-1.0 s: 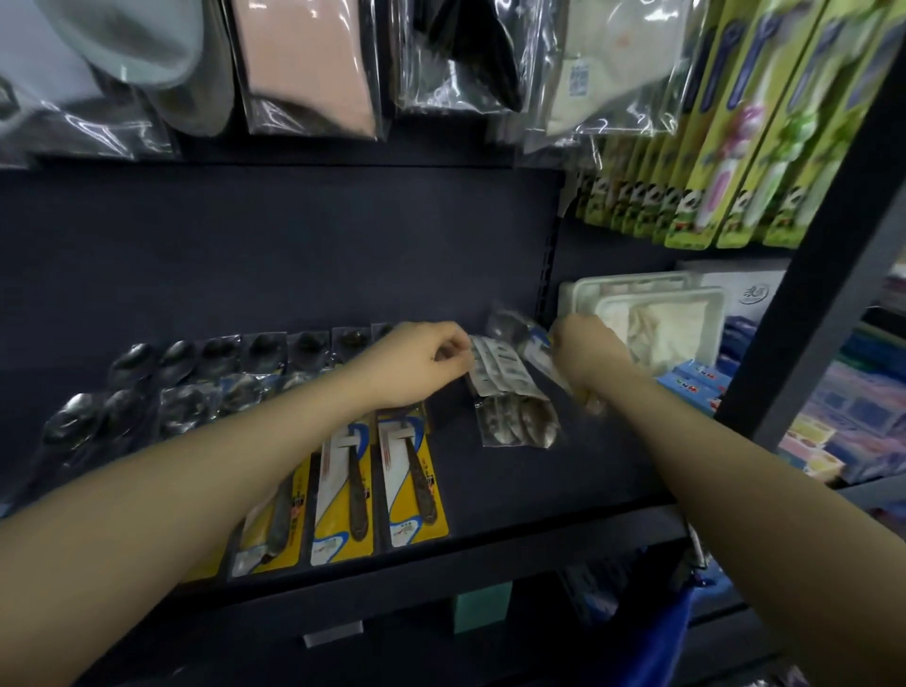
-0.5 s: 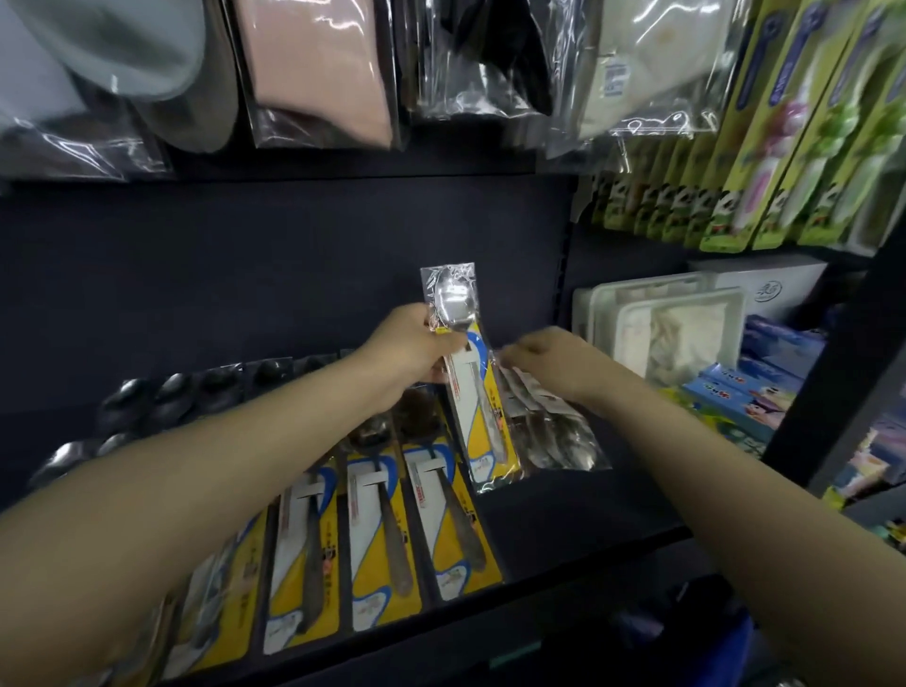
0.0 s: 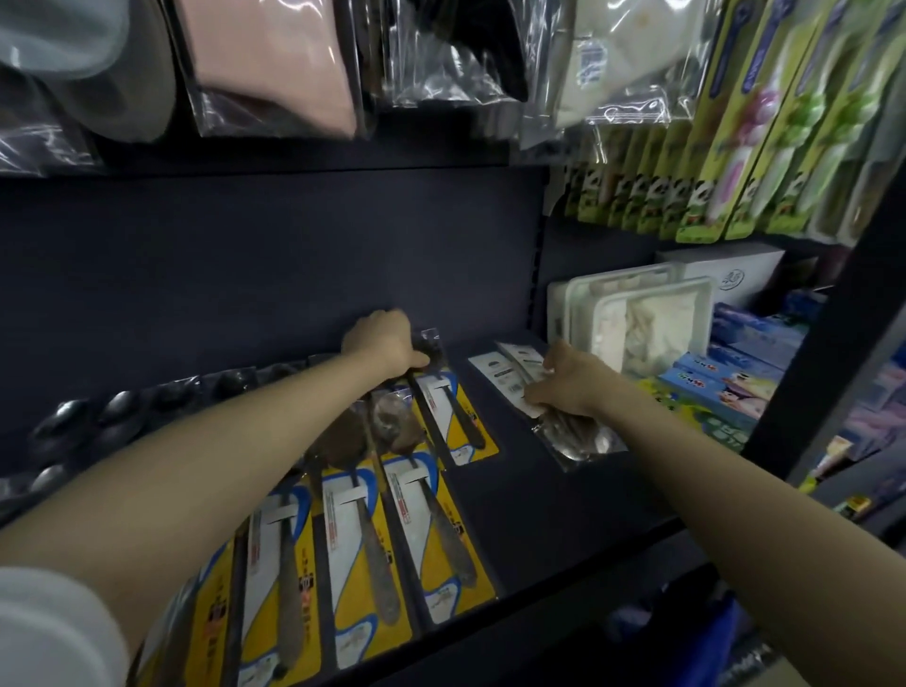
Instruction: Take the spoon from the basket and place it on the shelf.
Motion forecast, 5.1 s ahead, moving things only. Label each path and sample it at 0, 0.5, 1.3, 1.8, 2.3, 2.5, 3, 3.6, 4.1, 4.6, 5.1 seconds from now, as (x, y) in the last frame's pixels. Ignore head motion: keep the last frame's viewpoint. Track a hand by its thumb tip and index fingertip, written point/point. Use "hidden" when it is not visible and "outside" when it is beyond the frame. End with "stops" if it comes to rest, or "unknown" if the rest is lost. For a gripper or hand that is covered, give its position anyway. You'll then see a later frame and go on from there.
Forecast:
spoon in yellow card pack: (449, 401) (420, 366) stops
spoon in yellow card pack: (563, 404) (577, 322) (501, 476) (479, 488) stops
spoon in yellow card pack: (549, 414) (549, 414) (549, 414) (549, 414) (507, 371) (550, 357) (520, 341) (484, 401) (490, 398) (484, 405) (458, 357)
spoon in yellow card pack: (535, 411) (535, 411) (535, 411) (535, 411) (512, 374) (555, 359) (549, 341) (556, 384) (577, 424) (555, 443) (544, 469)
left hand: (430, 358)/(401, 338) (535, 333)/(552, 275) (483, 472)/(457, 458) (468, 528)/(481, 451) (497, 426)/(504, 375) (529, 367)/(534, 342) (515, 349)/(518, 353) (468, 343)/(455, 330) (505, 422)/(511, 400) (473, 384)/(485, 356) (564, 542)/(527, 447)
right hand: (529, 392)/(547, 364) (573, 331)/(543, 306) (459, 385)/(465, 382) (452, 389)/(453, 385) (564, 392)/(539, 372) (572, 363)/(544, 357) (525, 293)/(527, 300) (514, 329)/(509, 341) (548, 370)/(545, 377) (513, 374)/(515, 387) (492, 393)/(490, 357)

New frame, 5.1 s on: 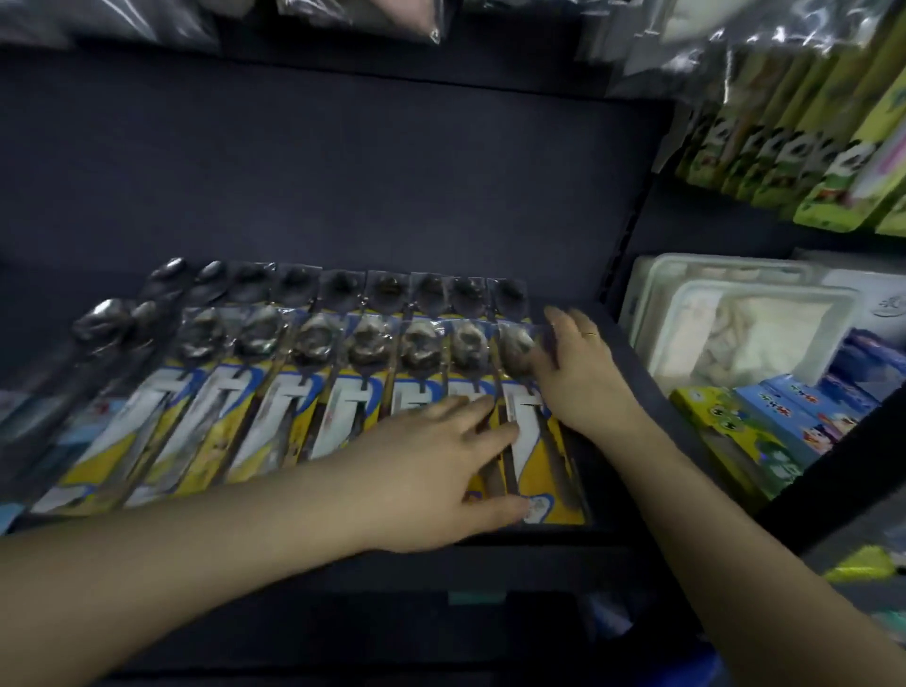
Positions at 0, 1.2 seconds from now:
spoon in yellow card pack: (535, 428) (464, 478)
left hand: (531, 504)/(535, 407) outside
right hand: (527, 348)/(540, 313) (49, 560)/(72, 450)

